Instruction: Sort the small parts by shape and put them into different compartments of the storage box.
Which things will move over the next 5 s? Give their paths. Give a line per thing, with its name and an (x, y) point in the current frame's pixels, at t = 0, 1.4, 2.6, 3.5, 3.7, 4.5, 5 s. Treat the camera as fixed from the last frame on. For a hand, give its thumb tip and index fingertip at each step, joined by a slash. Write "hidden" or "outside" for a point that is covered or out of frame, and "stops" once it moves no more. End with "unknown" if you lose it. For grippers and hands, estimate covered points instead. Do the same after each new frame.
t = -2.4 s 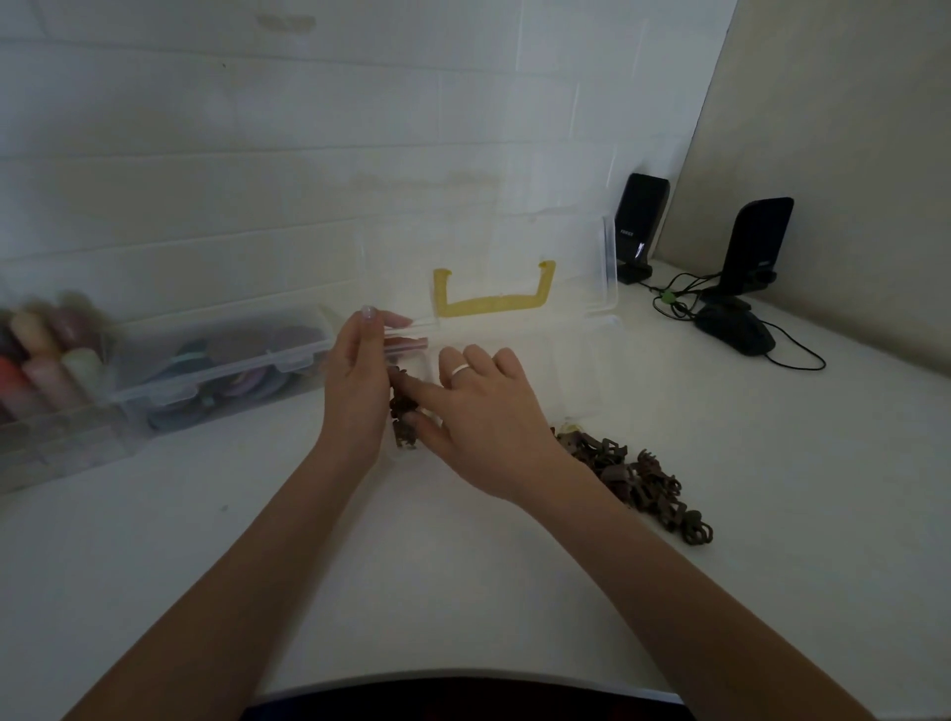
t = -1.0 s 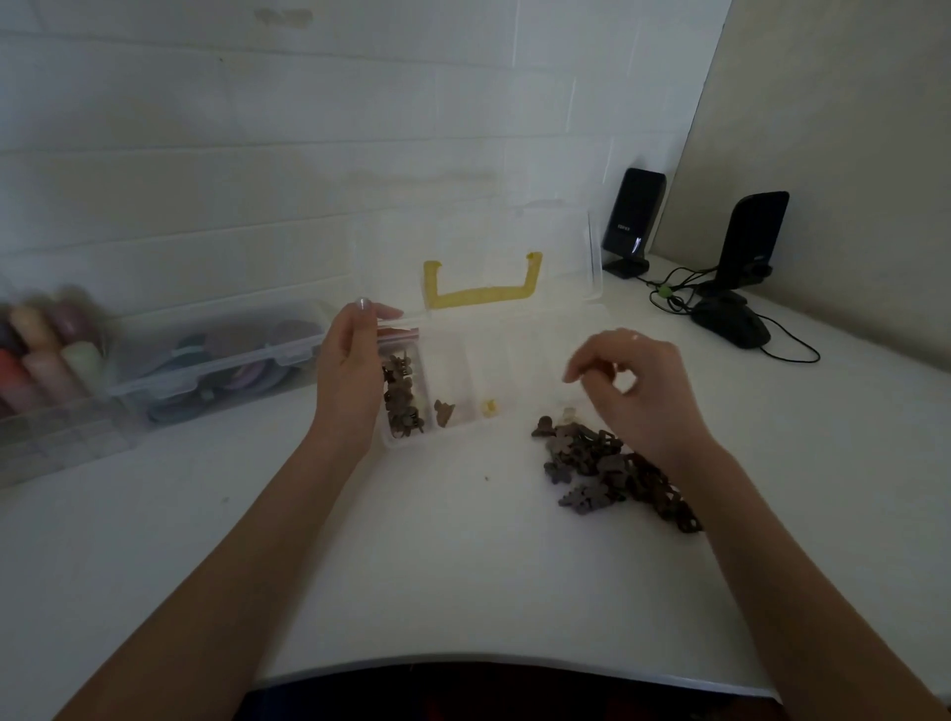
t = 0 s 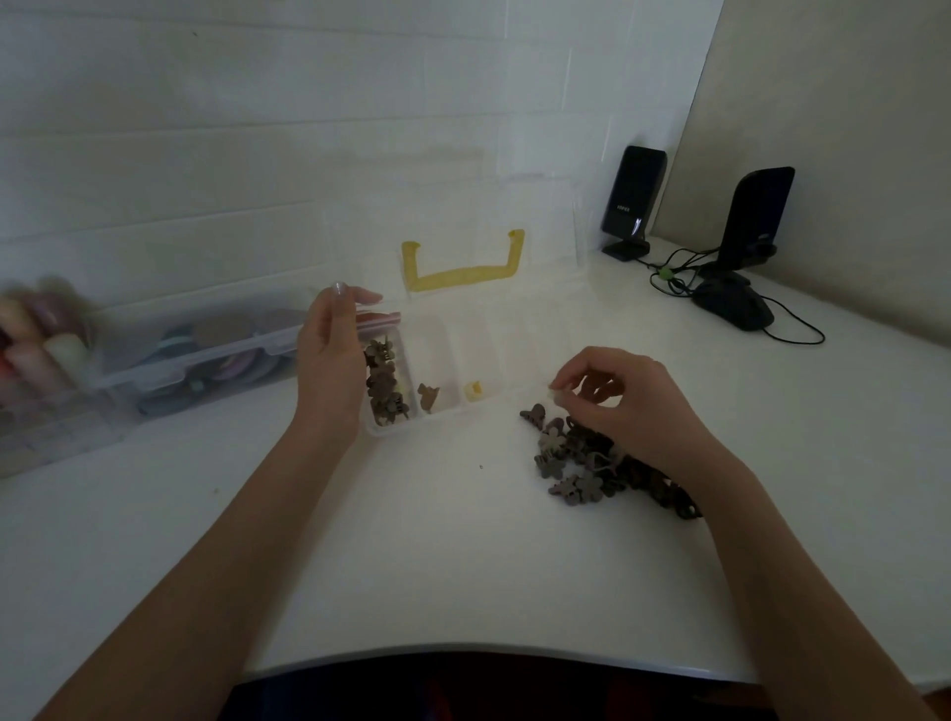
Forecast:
small cream hair clip: (560, 395) (510, 388) stops
brown heart-shaped hair clip: (533, 415) (533, 415) (532, 395) (430, 398) stops
taupe flower-shaped hair clip: (551, 442) (551, 442) (551, 442) (551, 442) (551, 442) (539, 438) (514, 386)
right hand: (556, 396)/(555, 389) (558, 403)/(544, 398) (541, 385)/(537, 389) (460, 386)/(458, 378) (535, 390)/(529, 389) (530, 426)/(530, 432) (520, 378)/(515, 379)

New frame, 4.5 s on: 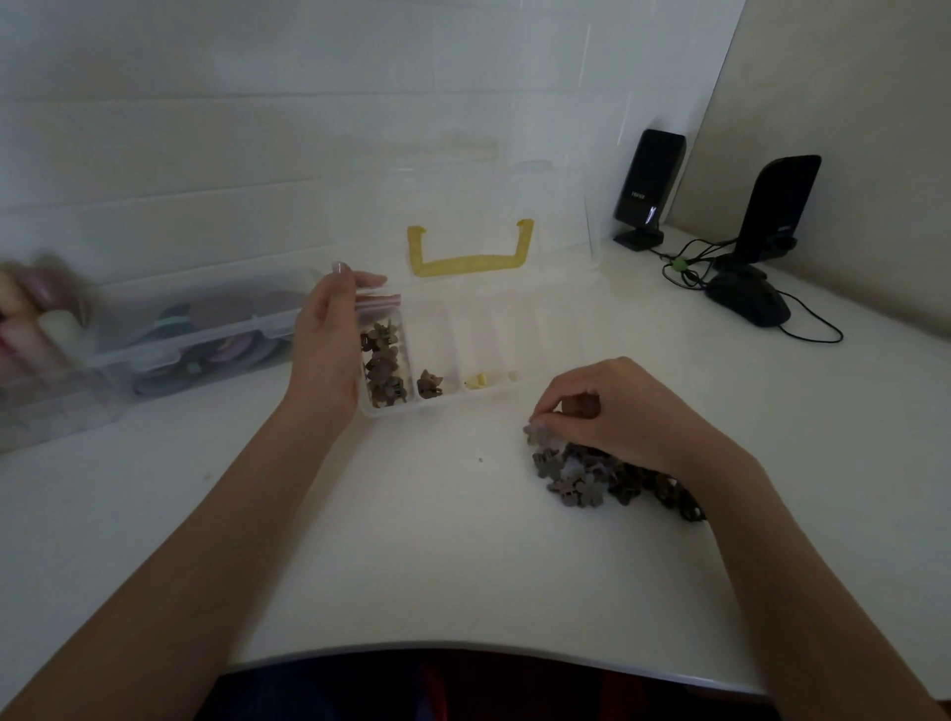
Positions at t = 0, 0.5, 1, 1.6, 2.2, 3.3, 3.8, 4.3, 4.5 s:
taupe flower-shaped hair clip: (541, 434) (515, 380) (380, 354) hidden hidden hidden hidden hidden hidden
taupe flower-shaped hair clip: (547, 462) (547, 462) (547, 462) (547, 462) (531, 444) (382, 345) stops
right hand: (532, 420)/(531, 426) (523, 370)/(518, 371) (377, 343)/(379, 340) (552, 415)/(552, 415) (529, 432)/(527, 438) (441, 325)/(428, 323) (569, 408)/(549, 395) (545, 420)/(530, 408) (545, 420)/(537, 414)

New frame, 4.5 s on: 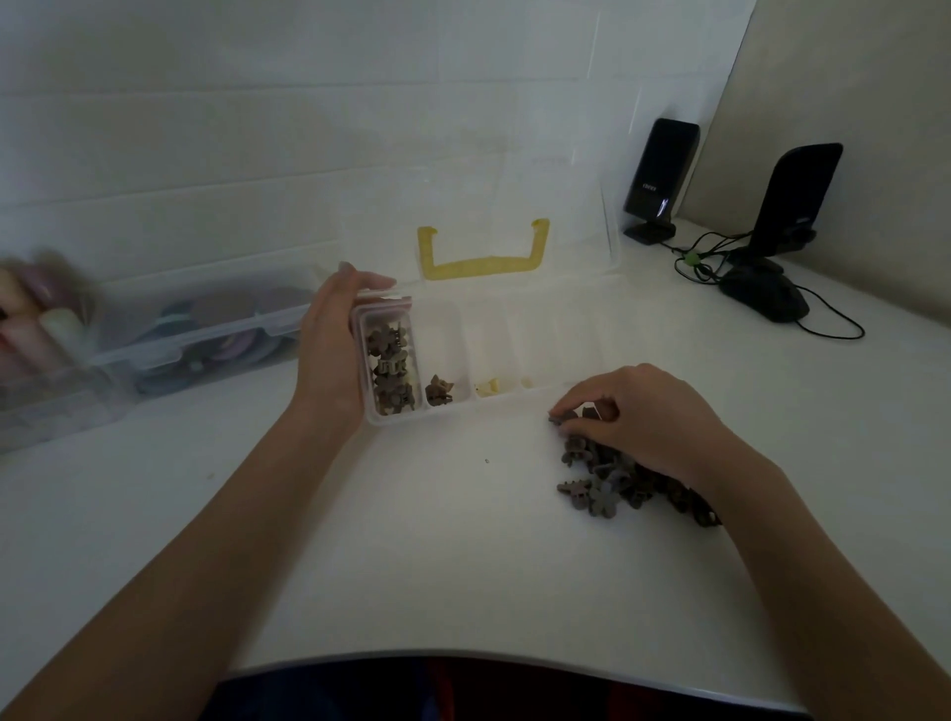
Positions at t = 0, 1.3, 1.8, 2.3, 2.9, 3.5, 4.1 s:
clear compartment box with yellow handle: (489, 302) (502, 310) (508, 311) (511, 312) (499, 304) (473, 302) (473, 302)
small rounded brown hair clip: (562, 419) (438, 398) (443, 396) (440, 397) (436, 384) hidden hidden
dark triangular hair clip: hidden hidden hidden hidden hidden (586, 433) (554, 392)
left hand: (351, 264)/(388, 292) (358, 274)/(387, 301) (365, 276)/(391, 302) (368, 282)/(393, 303) (358, 267)/(396, 301) (319, 262)/(372, 294) (318, 265)/(368, 294)
right hand: (553, 420)/(545, 413) (537, 395)/(498, 380) (485, 407)/(445, 384) (468, 405)/(432, 361) (441, 390)/(449, 343) (564, 402)/(572, 394) (559, 385)/(548, 382)

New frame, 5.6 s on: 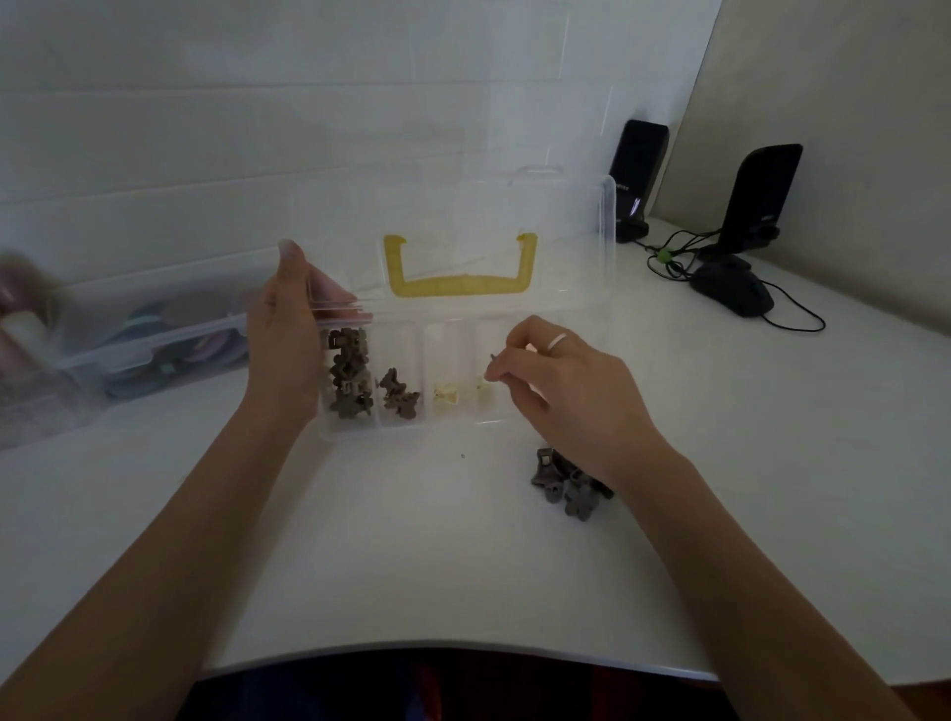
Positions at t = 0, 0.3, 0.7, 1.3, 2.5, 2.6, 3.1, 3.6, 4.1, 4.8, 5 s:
dark triangular hair clip: (495, 360) (491, 369) (498, 387) stops
taupe flower-shaped hair clip: (547, 480) (547, 480) (547, 480) (547, 477) (496, 368) (493, 371) (373, 383) (351, 364) hidden hidden hidden
dark brown square hair clip: hidden hidden hidden hidden hidden hidden hidden hidden (561, 440) (509, 343) (509, 344)
left hand: (290, 246)/(350, 301) (286, 245)/(350, 300) (283, 245)/(340, 295) (284, 244)/(338, 296) (289, 240)/(346, 298) (288, 242)/(343, 299) (296, 244)/(352, 297) (296, 239)/(355, 295) (303, 244)/(355, 296) (309, 241)/(357, 291) (312, 245)/(358, 293)
right hand: (517, 378)/(496, 376) (522, 402)/(494, 390) (551, 387)/(517, 406) (512, 478)/(542, 452) (501, 364)/(488, 345) (499, 367)/(482, 350) (388, 383)/(380, 370) (426, 348)/(422, 336) (547, 437)/(539, 422) (512, 327)/(499, 316) (523, 340)/(504, 325)

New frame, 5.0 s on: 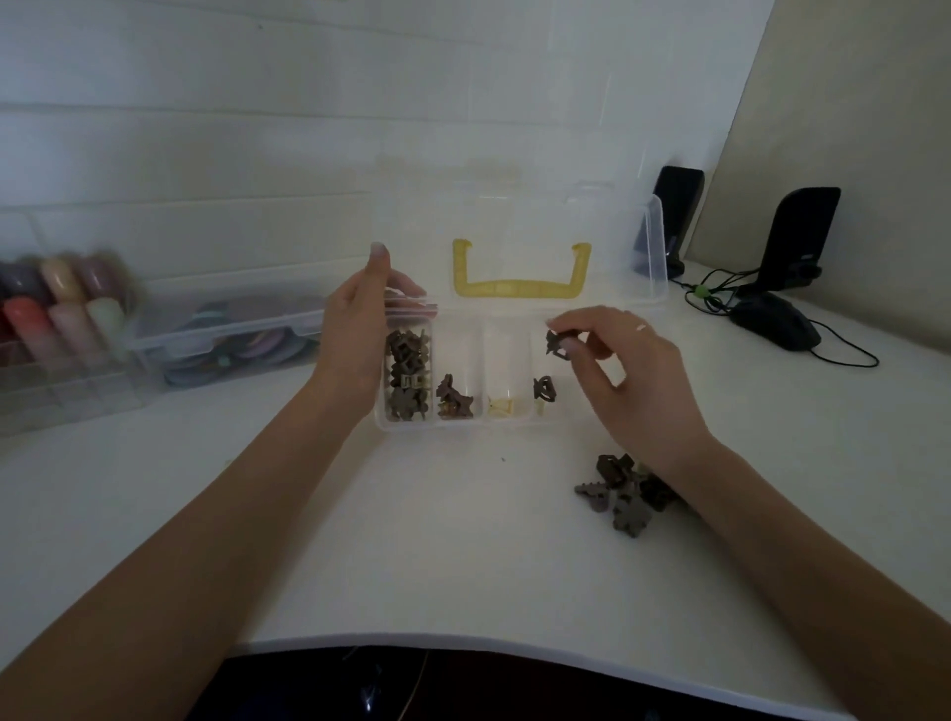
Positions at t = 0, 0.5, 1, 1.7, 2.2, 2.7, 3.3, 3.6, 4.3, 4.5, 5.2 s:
clear compartment box with yellow handle: (522, 312) (525, 316) (527, 319) (502, 312) (508, 312) (539, 322) (530, 322) (494, 311) stops
dark brown square hair clip: (559, 343) (560, 353) (522, 379) (506, 402) stops
small taupe hair clip: (593, 495) (593, 495) (593, 495) (593, 495) (580, 478) (531, 386) (470, 411) (470, 411) hidden hidden hidden
pile of brown hair clips: (632, 491) (632, 491) (632, 491) (632, 491) (632, 491) (632, 491) (632, 491) (632, 491) (560, 513) (544, 502) (545, 521)
ivory claw hair clip: hidden hidden hidden hidden hidden hidden hidden (648, 465) (553, 466) (526, 466) (504, 476)
left hand: (375, 245)/(413, 292) (375, 243)/(415, 293) (378, 246)/(416, 295) (356, 243)/(396, 295) (358, 243)/(399, 295) (392, 246)/(427, 298) (381, 246)/(422, 300) (352, 245)/(394, 297) stops
right hand: (571, 343)/(553, 328) (576, 347)/(552, 338) (536, 377)/(517, 367) (583, 448)/(558, 440) (573, 488)/(554, 477) (527, 391)/(518, 387) (571, 371)/(535, 371) (615, 384)/(586, 399) (545, 421)/(531, 446) (529, 403)/(495, 427) (555, 457)/(511, 444)

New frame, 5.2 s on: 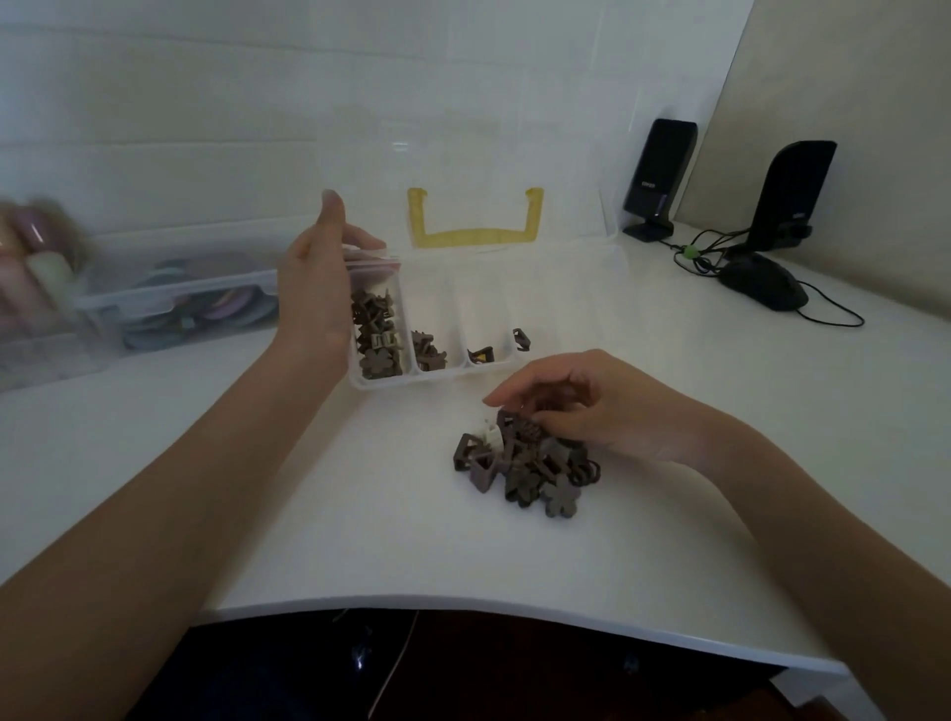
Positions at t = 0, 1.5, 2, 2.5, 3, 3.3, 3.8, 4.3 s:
clear compartment box with yellow handle: (483, 266) (511, 268) (512, 270) (511, 269) (511, 268) (510, 269) (503, 267) (502, 268)
brown rectangular hair clip: (523, 422) (538, 352) (492, 362) stops
ivory claw hair clip: (489, 433) (489, 433) (489, 433) (483, 439) (494, 391) (531, 347) (575, 307) hidden
left hand: (324, 190)/(373, 248) (349, 188)/(394, 243) (350, 190)/(396, 246) (350, 191)/(396, 244) (352, 190)/(397, 244) (350, 190)/(394, 244) (340, 183)/(390, 240) (342, 184)/(390, 241)
right hand: (539, 417)/(493, 403) (526, 360)/(503, 313) (537, 356)/(506, 349) (480, 430)/(453, 420) (500, 390)/(483, 372) (529, 355)/(508, 334) (569, 311)/(576, 303) (532, 364)/(508, 361)

